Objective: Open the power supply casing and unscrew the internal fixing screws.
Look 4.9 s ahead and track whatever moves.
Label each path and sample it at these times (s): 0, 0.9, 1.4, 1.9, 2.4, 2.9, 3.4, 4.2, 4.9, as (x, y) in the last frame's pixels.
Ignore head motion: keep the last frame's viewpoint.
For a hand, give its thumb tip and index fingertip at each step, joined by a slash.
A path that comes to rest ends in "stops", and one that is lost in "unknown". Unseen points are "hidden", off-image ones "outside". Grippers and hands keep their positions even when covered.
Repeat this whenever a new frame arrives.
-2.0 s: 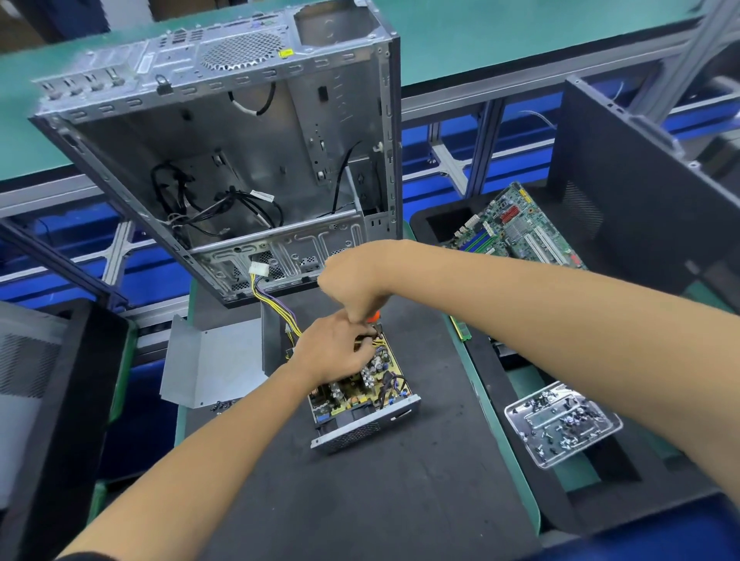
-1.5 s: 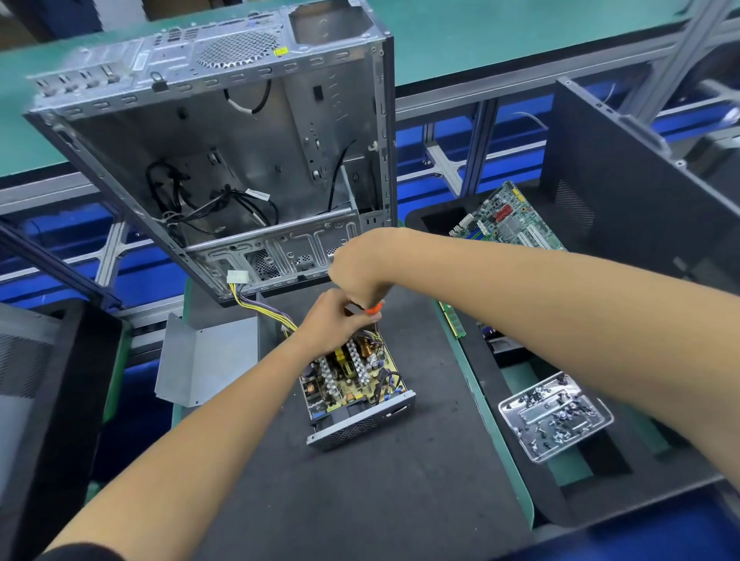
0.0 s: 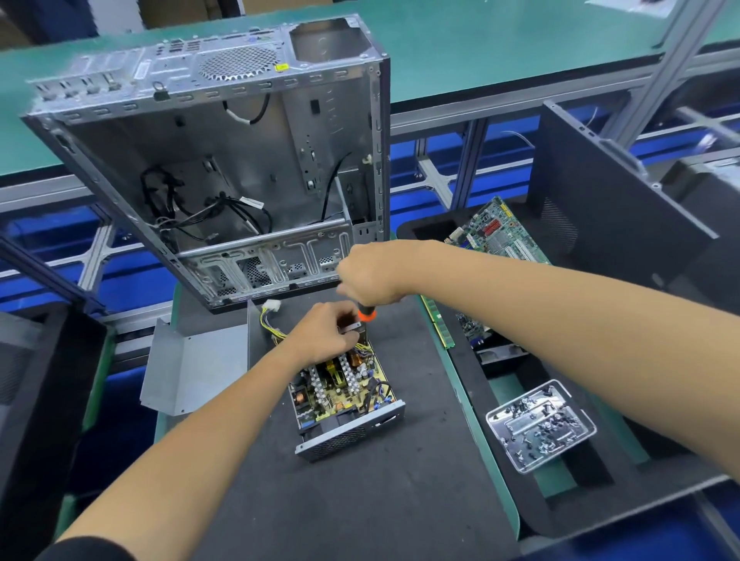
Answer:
orange and black screwdriver: (367, 316) (361, 317) (362, 315) (367, 312) (369, 314) (368, 316) (378, 308) (384, 274) (343, 284)
left hand: (351, 332)/(353, 328) (348, 336)/(346, 335) (351, 336)/(349, 335) (352, 337)/(355, 334) (352, 337)/(353, 334) (353, 337)/(352, 334) (353, 338)/(350, 337) (373, 335)/(365, 336) (275, 317)/(283, 319)
right hand: (356, 283)/(368, 288) (355, 298)/(345, 294) (363, 303)/(348, 295) (346, 281)/(357, 277) (353, 283)/(357, 281) (371, 304)/(354, 294) (377, 300)/(374, 286) (382, 243)/(394, 248) (351, 254)/(355, 259)

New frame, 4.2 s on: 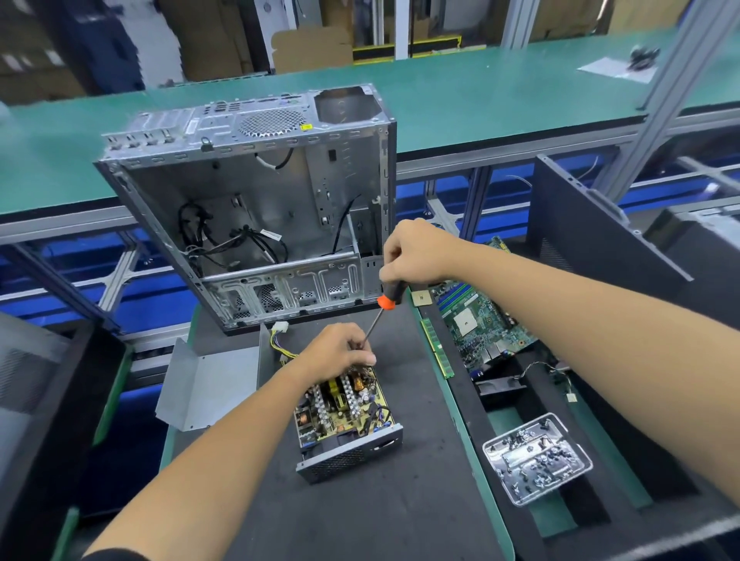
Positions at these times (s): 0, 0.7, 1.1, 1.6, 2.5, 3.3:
orange and black screwdriver: (386, 302) (349, 310) (372, 348) (381, 379) (382, 370) (386, 374)
left hand: (375, 360)/(367, 360) (286, 339)/(292, 341) (356, 410)/(372, 412) (381, 423)/(391, 425) (368, 413)/(376, 416) (367, 412)/(368, 416)
right hand: (385, 274)/(396, 279) (356, 283)/(360, 288) (346, 319)/(366, 315) (356, 355)/(384, 343) (372, 355)/(387, 338) (373, 358)/(390, 345)

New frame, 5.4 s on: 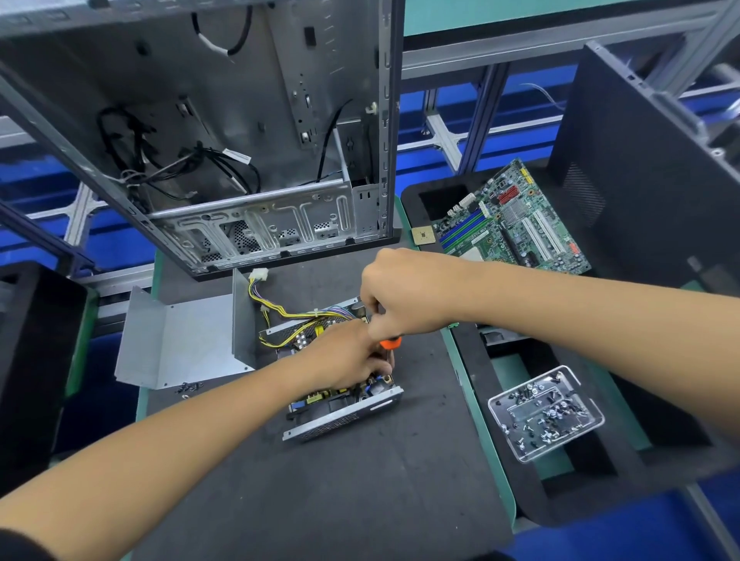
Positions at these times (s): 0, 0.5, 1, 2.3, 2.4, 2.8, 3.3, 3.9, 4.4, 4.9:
orange and black screwdriver: (391, 344) (384, 356) (386, 362) (392, 357) (390, 360) (396, 358) (382, 365) (391, 346) (398, 360) (390, 366)
left hand: (388, 363)/(389, 363) (388, 366)/(387, 363) (388, 368)/(382, 360) (369, 360)/(368, 365) (367, 361)/(367, 364) (368, 363)/(377, 370) (369, 361)/(379, 365) (369, 361)/(372, 363) (366, 362)/(382, 371) (372, 360)/(377, 372)
right hand: (375, 321)/(394, 310) (379, 331)/(386, 324) (359, 316)/(367, 308) (371, 324)/(399, 325) (372, 335)/(384, 331) (373, 324)/(389, 315) (379, 342)/(363, 341) (374, 353)/(383, 333) (377, 326)/(396, 326) (394, 345)/(374, 341)

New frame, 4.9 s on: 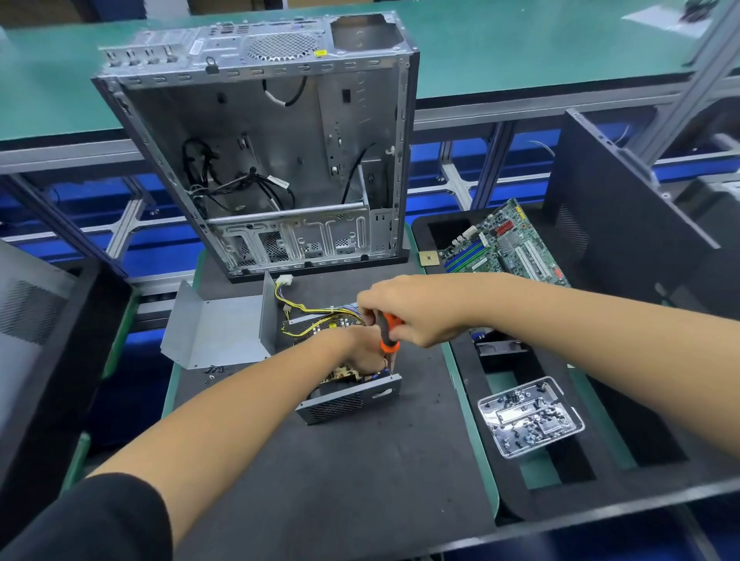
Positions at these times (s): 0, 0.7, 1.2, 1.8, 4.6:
orange and black screwdriver: (390, 345) (400, 342) (412, 345) (408, 354) (368, 346)
left hand: (376, 354)/(379, 366) (370, 353)/(377, 361) (425, 324)/(404, 305) (358, 327)/(359, 327) (359, 370)/(369, 367)
right hand: (394, 327)/(378, 324) (392, 323)/(395, 323) (405, 332)/(404, 330) (408, 342)/(409, 334) (366, 337)/(371, 330)

